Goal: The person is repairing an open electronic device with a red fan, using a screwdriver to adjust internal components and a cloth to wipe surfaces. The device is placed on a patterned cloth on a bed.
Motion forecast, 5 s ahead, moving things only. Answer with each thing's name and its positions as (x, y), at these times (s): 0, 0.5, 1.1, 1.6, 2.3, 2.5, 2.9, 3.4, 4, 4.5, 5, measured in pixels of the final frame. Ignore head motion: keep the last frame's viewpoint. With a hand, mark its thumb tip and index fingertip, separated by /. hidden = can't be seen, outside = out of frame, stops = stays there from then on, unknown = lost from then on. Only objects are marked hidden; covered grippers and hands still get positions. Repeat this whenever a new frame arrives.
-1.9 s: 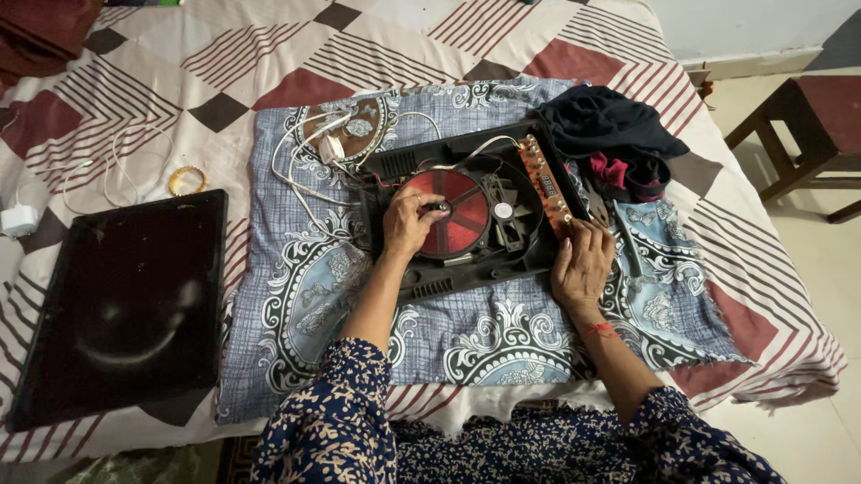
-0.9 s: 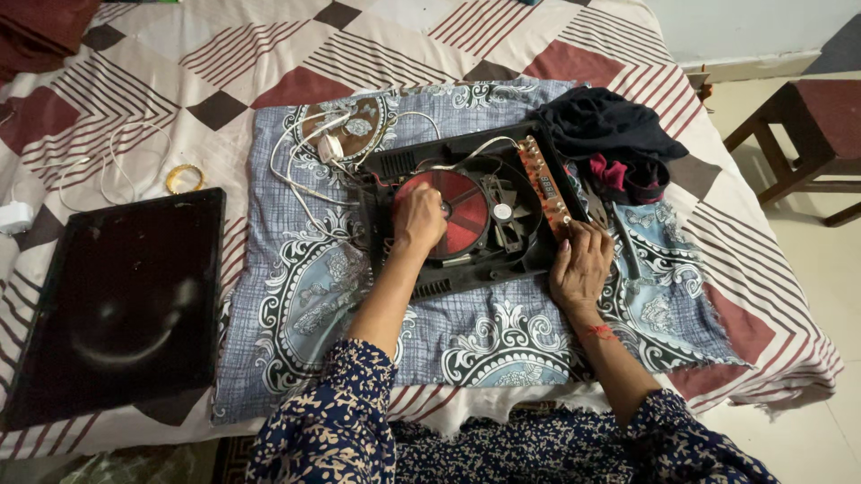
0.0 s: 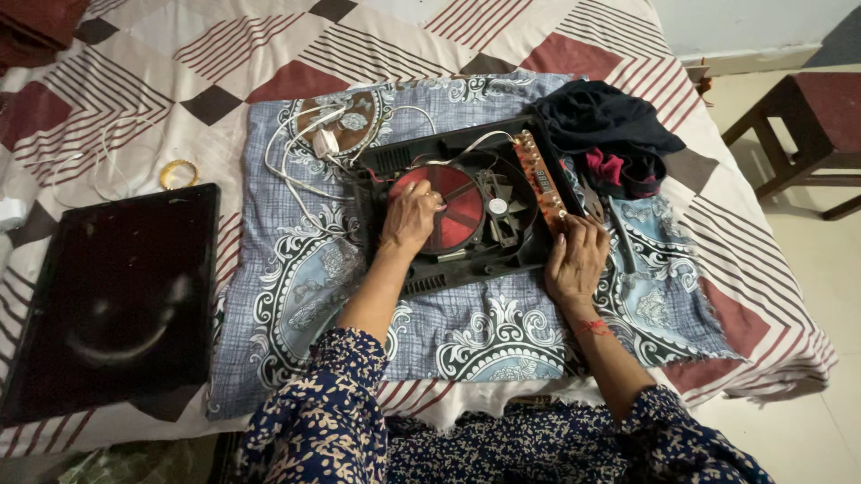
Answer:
grey toothbrush-like tool: (622, 235) (622, 235) (622, 235) (622, 235) (618, 223) (617, 221) (530, 221) (529, 215) (528, 214) (513, 208) (531, 213)
left hand: (439, 202)/(438, 202) (441, 205)/(439, 198) (435, 208)/(436, 193) (487, 285)/(459, 231) (457, 279)/(461, 265) stops
right hand: (561, 235)/(567, 216) (560, 235)/(569, 215) (560, 236)/(569, 215) (557, 238)/(564, 217) (618, 219)/(633, 212) (629, 228)/(634, 232) (550, 255)/(547, 235) (537, 240)/(538, 232) (540, 236)/(542, 236) (529, 227)/(520, 214) (545, 241)/(549, 231)

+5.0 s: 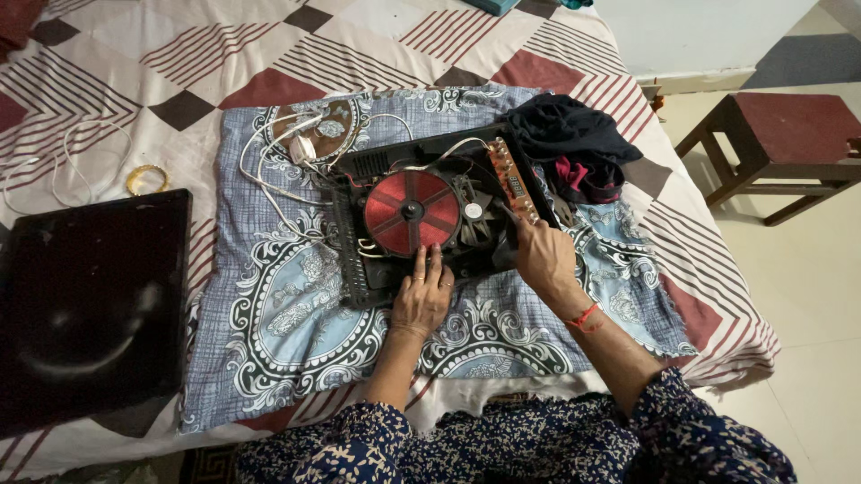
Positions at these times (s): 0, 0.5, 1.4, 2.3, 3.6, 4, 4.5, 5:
grey toothbrush-like tool: (511, 215) (505, 229) (513, 216) (512, 207) (483, 186) (483, 190) (470, 199) (471, 191)
right hand: (525, 242)/(528, 232) (515, 255)/(517, 254) (525, 241)/(527, 237) (525, 226)/(522, 217) (503, 209)/(496, 204) (496, 215)/(495, 209) (474, 225)/(477, 216) (476, 213)/(480, 211)

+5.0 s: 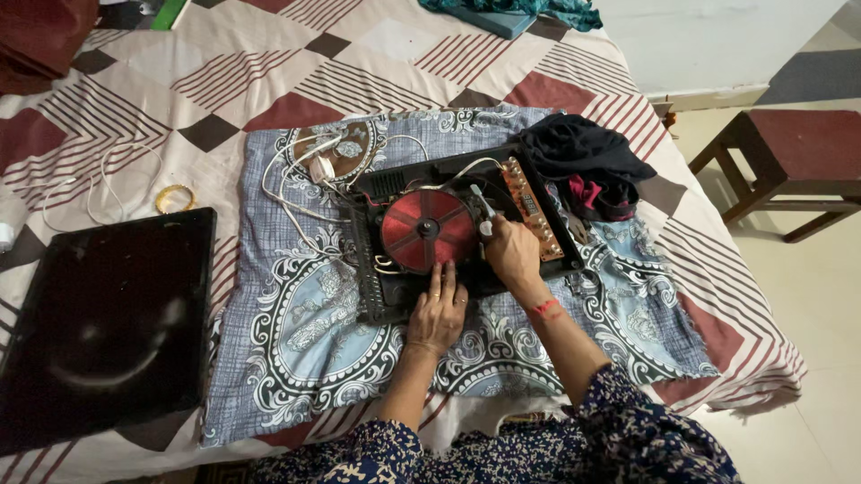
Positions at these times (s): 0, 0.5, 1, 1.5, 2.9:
grey toothbrush-like tool: (486, 206) (491, 202) (465, 197) (477, 185) (452, 177)
right hand: (491, 228)/(494, 225) (502, 225)/(499, 229) (482, 213)/(473, 209) (497, 206)/(491, 199) (473, 169)/(471, 168)

